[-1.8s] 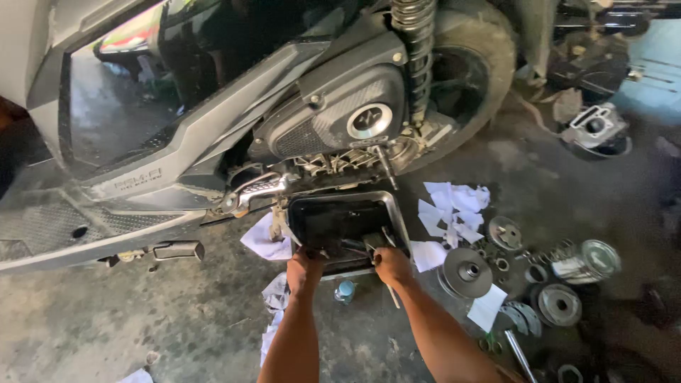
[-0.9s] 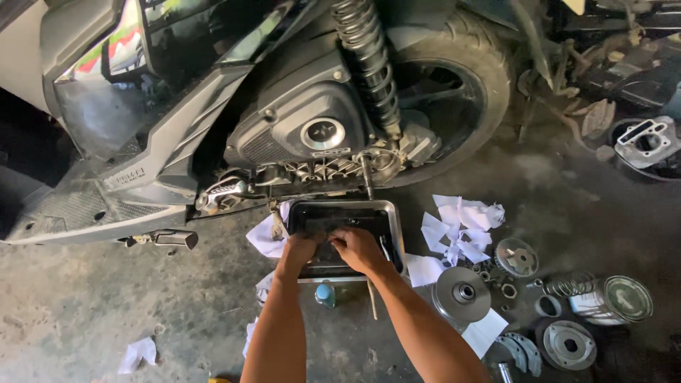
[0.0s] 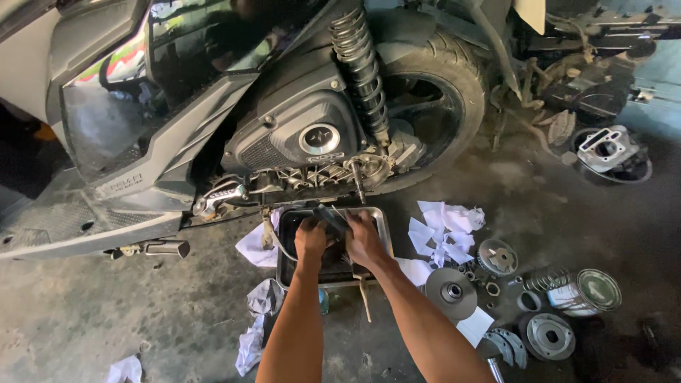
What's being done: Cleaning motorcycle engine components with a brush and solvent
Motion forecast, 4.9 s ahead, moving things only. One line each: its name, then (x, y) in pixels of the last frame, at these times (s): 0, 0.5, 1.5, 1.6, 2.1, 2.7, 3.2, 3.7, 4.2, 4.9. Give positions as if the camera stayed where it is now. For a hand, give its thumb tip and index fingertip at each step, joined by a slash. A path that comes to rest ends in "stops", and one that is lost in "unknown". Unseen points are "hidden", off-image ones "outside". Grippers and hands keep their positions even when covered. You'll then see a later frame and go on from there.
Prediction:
small dark gray sandpaper piece: (332, 219) (328, 211) (333, 200) (334, 200) (332, 202) (334, 207) (332, 211) stops
left hand: (323, 223)/(318, 221) (321, 214)/(321, 213) (332, 199)/(333, 199) (331, 199)/(331, 200) (346, 227)/(339, 203) (333, 195)/(334, 198) (329, 201)/(329, 200) (330, 197)/(331, 202) (328, 202)/(330, 204) (325, 200)/(327, 202)
right hand: (345, 230)/(342, 219) (338, 218)/(335, 208) (339, 216)/(341, 209) (339, 217)/(342, 206) (338, 213)/(342, 205) (340, 212)/(343, 208) (336, 212)/(334, 205) (335, 214)/(331, 210) (337, 217)/(339, 214) (347, 222)/(346, 208)

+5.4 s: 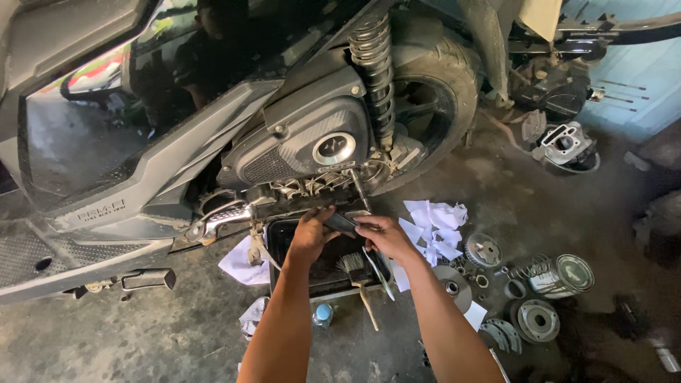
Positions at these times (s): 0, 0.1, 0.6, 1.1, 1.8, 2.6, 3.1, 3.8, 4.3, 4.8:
small dark gray sandpaper piece: (340, 223) (341, 222) (340, 218) (342, 206) (339, 194) (340, 191) (338, 185) stops
left hand: (327, 209)/(329, 207) (330, 216)/(331, 209) (339, 231)/(336, 219) (336, 196)/(335, 198) (331, 184)/(329, 184) (335, 187)/(332, 196) (324, 200)/(329, 200) (332, 235)/(332, 242) (313, 269)/(311, 276) (305, 281)/(301, 288)
right hand: (360, 231)/(356, 220) (359, 229)/(357, 219) (355, 223)/(353, 214) (353, 218)/(347, 206) (361, 217)/(357, 216) (339, 221)/(341, 181) (343, 207)/(342, 179) (340, 210)/(335, 182) stops

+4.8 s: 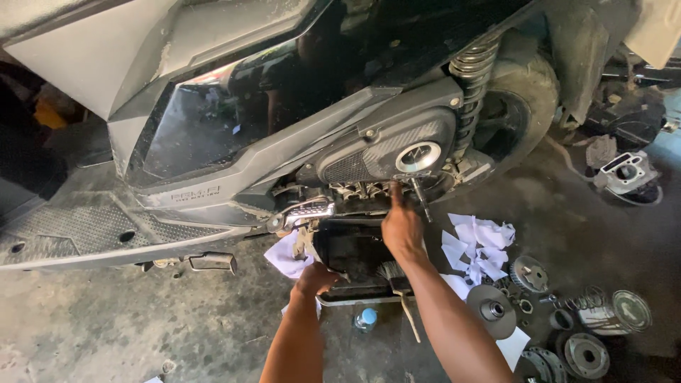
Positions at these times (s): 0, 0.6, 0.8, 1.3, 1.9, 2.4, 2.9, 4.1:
left hand: (335, 276)/(330, 282) (334, 277)/(326, 277) (330, 275)/(323, 274) (334, 277)/(324, 279) (333, 279)/(324, 279) (333, 278)/(322, 280) (330, 275)/(325, 274) (329, 274)/(318, 274)

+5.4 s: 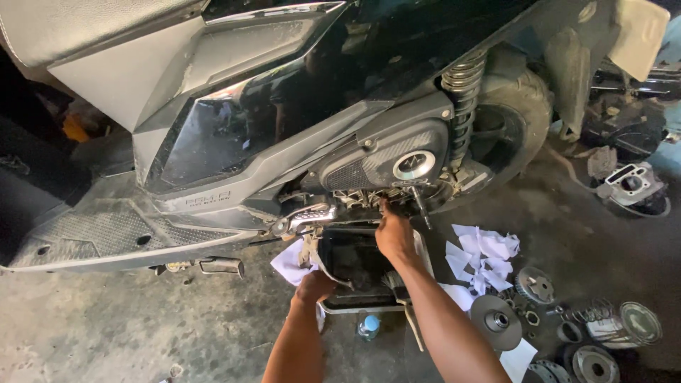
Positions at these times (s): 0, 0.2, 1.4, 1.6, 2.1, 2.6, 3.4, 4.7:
small dark gray sandpaper piece: (382, 198) (391, 193) (398, 193) (400, 192) (397, 194) (390, 194) (401, 191) (396, 197)
left hand: (337, 282)/(331, 285) (328, 280)/(325, 283) (335, 280)/(325, 280) (334, 282)/(324, 283) (331, 285)/(320, 286) (333, 284)/(319, 284) (330, 282)/(317, 282) (338, 278)/(338, 282)
right hand: (384, 221)/(380, 200) (389, 222)/(387, 193) (394, 208)/(389, 190) (390, 212)/(391, 191) (391, 209)/(388, 194) (388, 211)/(384, 194) (401, 204)/(398, 190) (394, 214)/(389, 200)

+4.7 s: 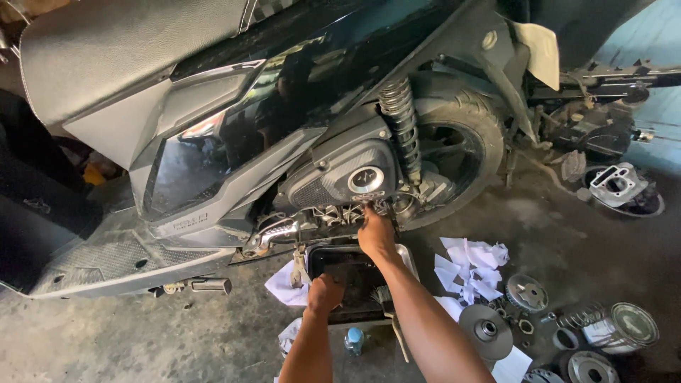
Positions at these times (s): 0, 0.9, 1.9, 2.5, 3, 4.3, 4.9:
small dark gray sandpaper piece: (367, 206) (360, 207) (359, 208) (356, 209) (348, 215) (353, 215) (341, 230)
left hand: (331, 291)/(331, 294) (337, 289)/(331, 292) (332, 292)/(330, 294) (327, 292)/(322, 294) (328, 291)/(324, 291) (326, 291)/(326, 292) (345, 228)/(342, 228)
right hand: (366, 221)/(363, 210) (359, 218)/(355, 210) (364, 228)/(358, 205) (359, 228)/(358, 210) (352, 233)/(349, 218) (357, 238)/(350, 212) (359, 256)/(347, 239)

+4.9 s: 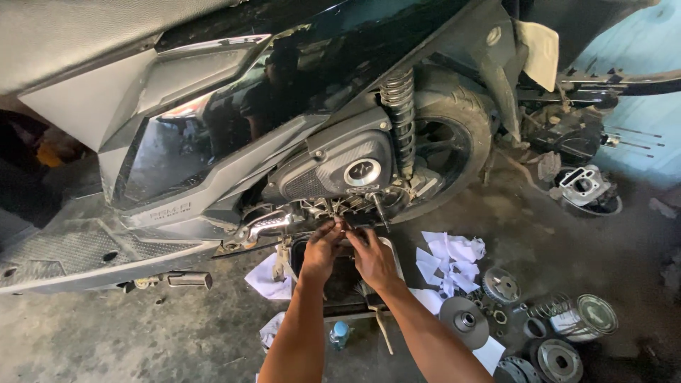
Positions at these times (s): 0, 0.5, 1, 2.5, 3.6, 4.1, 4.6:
small dark gray sandpaper piece: (339, 224) (343, 232) (341, 231) (344, 236) (357, 210) (356, 203) (357, 202)
left hand: (344, 223)/(339, 222) (336, 222)/(335, 221) (325, 218)/(333, 220) (346, 229)/(337, 222) (337, 227)/(333, 229) (321, 241)/(316, 241) (322, 245)/(318, 245)
right hand: (357, 251)/(346, 233) (358, 244)/(353, 228) (358, 243)/(354, 226) (357, 241)/(350, 230) (361, 232)/(355, 212) (350, 225)/(351, 211) (356, 229)/(357, 206)

